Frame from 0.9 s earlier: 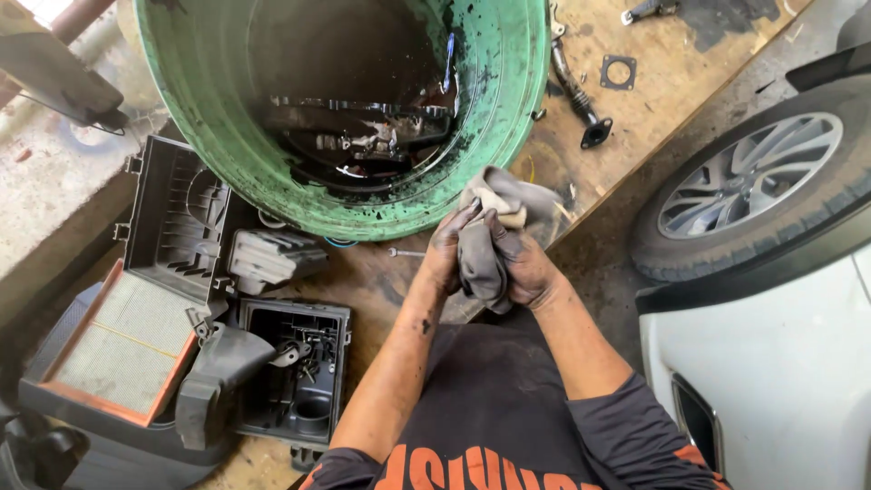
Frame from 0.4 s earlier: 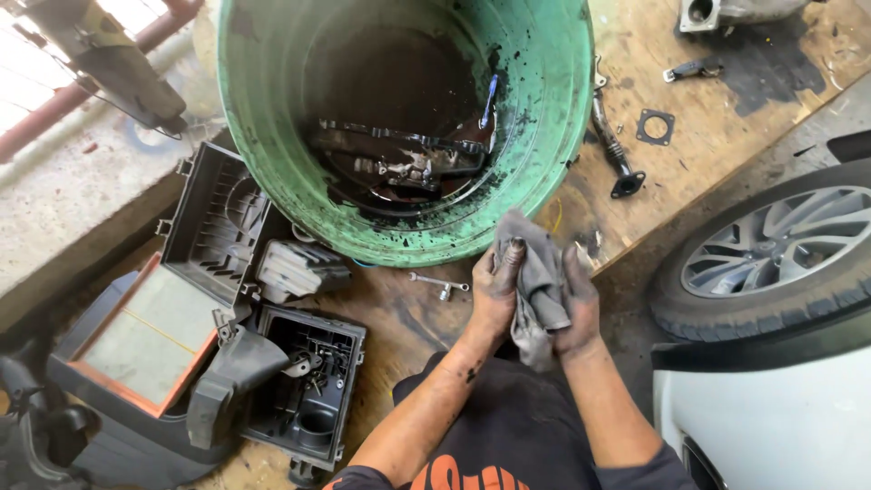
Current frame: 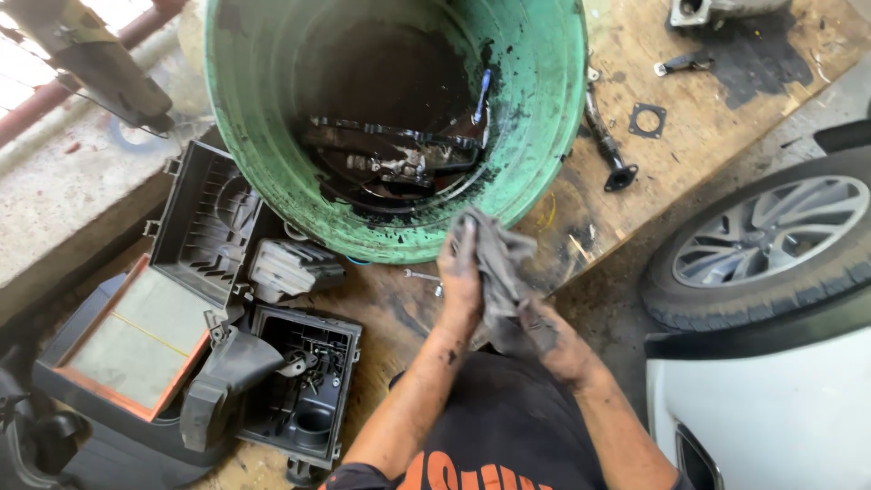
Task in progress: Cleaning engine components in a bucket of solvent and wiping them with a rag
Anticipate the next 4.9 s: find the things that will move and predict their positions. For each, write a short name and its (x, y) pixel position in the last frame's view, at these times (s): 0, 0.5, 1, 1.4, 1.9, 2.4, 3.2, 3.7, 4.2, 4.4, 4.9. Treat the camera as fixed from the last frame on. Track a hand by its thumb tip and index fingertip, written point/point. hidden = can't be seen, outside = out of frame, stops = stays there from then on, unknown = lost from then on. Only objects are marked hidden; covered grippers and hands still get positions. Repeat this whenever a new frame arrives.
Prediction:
dirty gray rag: (501, 279) (583, 267) (577, 312) (572, 302) (662, 227) (717, 218) (595, 209) (601, 199) stops
left hand: (491, 221)/(491, 219) (530, 277)/(563, 256) (424, 224)/(493, 178) (529, 269)/(553, 202) (695, 287)/(680, 222) (640, 266)/(636, 215) (567, 294)/(547, 256) (544, 289)/(540, 253) (617, 274)/(613, 217) (632, 251)/(628, 205) (612, 230)/(612, 237)
right hand: (494, 320)/(503, 280) (570, 246)/(564, 228) (577, 269)/(532, 251) (559, 266)/(530, 253) (642, 215)/(606, 208) (680, 197)/(640, 198) (566, 247)/(581, 218) (541, 266)/(553, 235) (571, 274)/(577, 271) (591, 265)/(583, 266) (571, 267)/(583, 268)

